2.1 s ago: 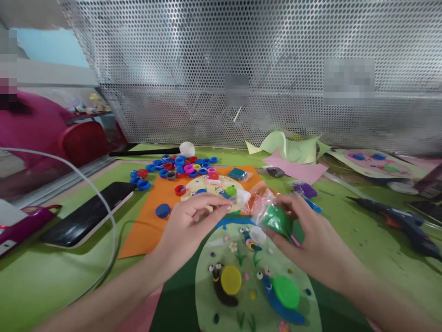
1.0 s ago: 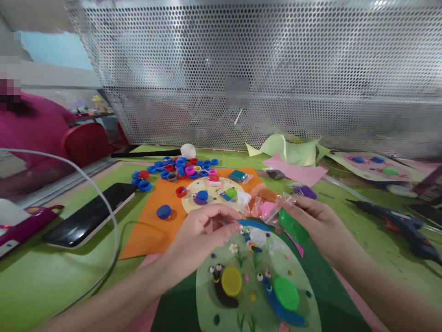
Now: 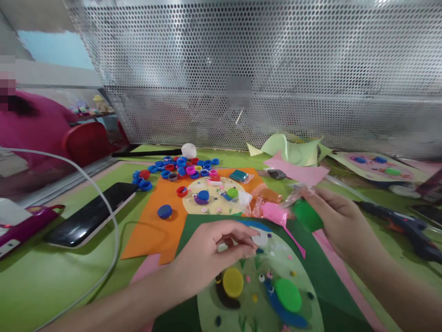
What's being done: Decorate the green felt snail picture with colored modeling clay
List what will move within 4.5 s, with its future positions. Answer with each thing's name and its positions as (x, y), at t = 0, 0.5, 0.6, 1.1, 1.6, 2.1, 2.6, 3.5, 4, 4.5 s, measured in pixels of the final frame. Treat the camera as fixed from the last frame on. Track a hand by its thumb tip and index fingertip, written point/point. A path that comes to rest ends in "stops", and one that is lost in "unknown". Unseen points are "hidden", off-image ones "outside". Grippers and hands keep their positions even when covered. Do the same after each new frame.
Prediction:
left hand: (253, 249)/(257, 251) (249, 251)/(257, 229) (247, 250)/(257, 227) (249, 243)/(255, 226) (257, 266)/(272, 241) (267, 287)/(277, 233) (260, 279)/(262, 216) (284, 315)/(281, 240) (279, 315)/(291, 283) (263, 289)/(264, 221)
right hand: (300, 191)/(289, 199) (289, 197)/(292, 202) (291, 199)/(295, 196) (269, 223)/(266, 208) (264, 255)/(258, 239) (268, 254)/(260, 246) (270, 242)/(267, 244) (263, 254)/(260, 253) (267, 257)/(257, 256) (266, 251)/(266, 242)

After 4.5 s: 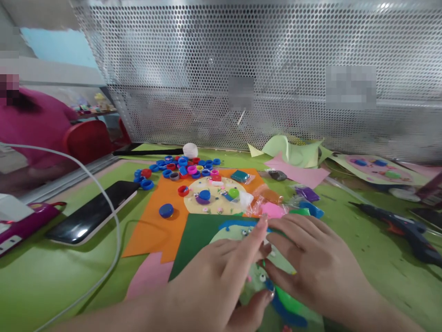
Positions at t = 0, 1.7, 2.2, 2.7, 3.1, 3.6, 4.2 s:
small piece of green clay: (263, 263) (253, 246) (256, 245) (259, 249) (268, 258) stops
left hand: (266, 287)/(268, 220) (256, 245)/(237, 203) (258, 242)/(243, 213) (259, 251)/(248, 218) (267, 259)/(259, 229) (266, 258)/(260, 232) (266, 262)/(258, 231)
right hand: (268, 250)/(267, 242) (269, 262)/(269, 260) unknown

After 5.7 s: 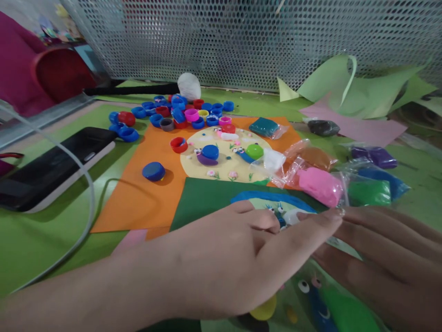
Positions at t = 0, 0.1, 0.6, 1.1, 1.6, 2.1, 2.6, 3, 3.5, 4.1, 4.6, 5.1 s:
left hand: (276, 257)/(335, 217) (277, 257)/(334, 218) (277, 261)/(332, 217) (276, 254)/(326, 210) (273, 247)/(332, 212) (278, 247)/(337, 219) (281, 248)/(337, 225) (281, 247)/(342, 224) (285, 255)/(351, 241) (271, 228)/(322, 173) (261, 229)/(314, 177) (258, 237)/(319, 173)
right hand: (340, 255)/(316, 257) (340, 259)/(313, 257) (346, 267)/(311, 253) (357, 272)/(312, 257) (361, 270)/(313, 258) (367, 268)/(316, 258) (362, 265)/(317, 257) (370, 275)/(322, 261) (360, 253)/(325, 246) (295, 238)/(280, 204) (294, 234)/(276, 200) (292, 235)/(273, 197)

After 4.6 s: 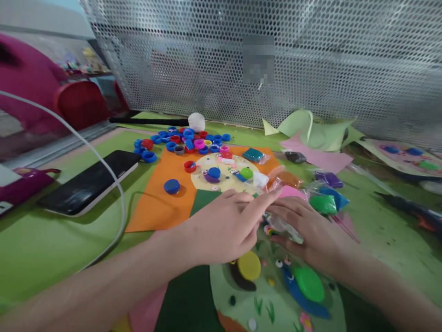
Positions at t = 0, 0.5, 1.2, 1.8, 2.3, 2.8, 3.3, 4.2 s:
left hand: (252, 222)/(279, 189) (251, 230)/(281, 187) (248, 228)/(288, 185) (252, 232)/(294, 189) (251, 230)/(278, 183) (252, 228)/(274, 180) (249, 225)/(270, 179) (256, 232)/(296, 192)
right hand: (276, 232)/(263, 207) (274, 233)/(260, 206) (269, 231)/(259, 200) (290, 212)/(270, 197) (279, 224)/(266, 205) (272, 226)/(262, 204) (271, 224)/(264, 201) (324, 190)/(312, 179)

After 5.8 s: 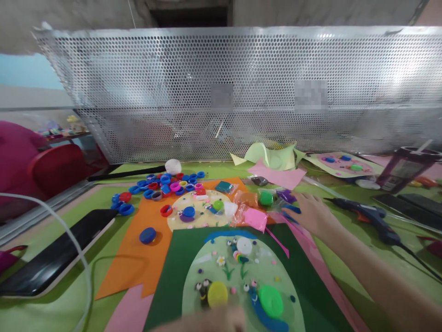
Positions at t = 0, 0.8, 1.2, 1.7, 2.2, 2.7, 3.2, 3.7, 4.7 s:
bag of blue clay: (290, 211) (273, 215) (252, 257) (250, 261) (250, 265) (251, 270) (253, 267) (251, 260) (246, 261)
left hand: (225, 297)/(253, 300) (227, 295)/(246, 300) (226, 261)/(231, 272) (214, 265)/(211, 259) (232, 272)/(188, 207) (235, 276)/(194, 208) (224, 252)/(199, 203) (220, 246)/(204, 204) (211, 263)/(228, 246)
right hand: (284, 207)/(289, 197) (270, 216)/(265, 204) (256, 276)/(247, 246) (254, 281)/(250, 253) (248, 283)/(246, 253) (247, 305)/(242, 256) (252, 296)/(245, 257) (252, 280)/(249, 251) (250, 292)/(240, 261)

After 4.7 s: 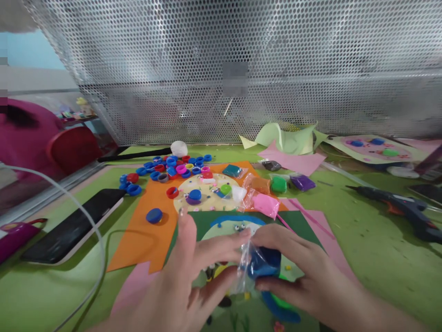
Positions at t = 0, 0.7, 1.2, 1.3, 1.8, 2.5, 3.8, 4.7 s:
bag of blue clay: (262, 263) (258, 265) (260, 260) (259, 259) (281, 218) (305, 201) (303, 210) (303, 210)
small piece of blue clay: hidden hidden hidden hidden (227, 233) (230, 242) (254, 274) hidden
left hand: (215, 254)/(236, 235) (221, 263)/(230, 217) (226, 252)/(214, 191) (226, 252)/(216, 193) (223, 226)/(201, 181) (228, 239)/(215, 191) (247, 286)/(242, 212) outside/(283, 285)
right hand: (258, 281)/(249, 250) (256, 285)/(249, 256) (258, 274)/(251, 248) (259, 273)/(251, 247) (278, 222)/(274, 204) (298, 196)/(306, 178) (255, 263)/(239, 232) (257, 278)/(226, 227)

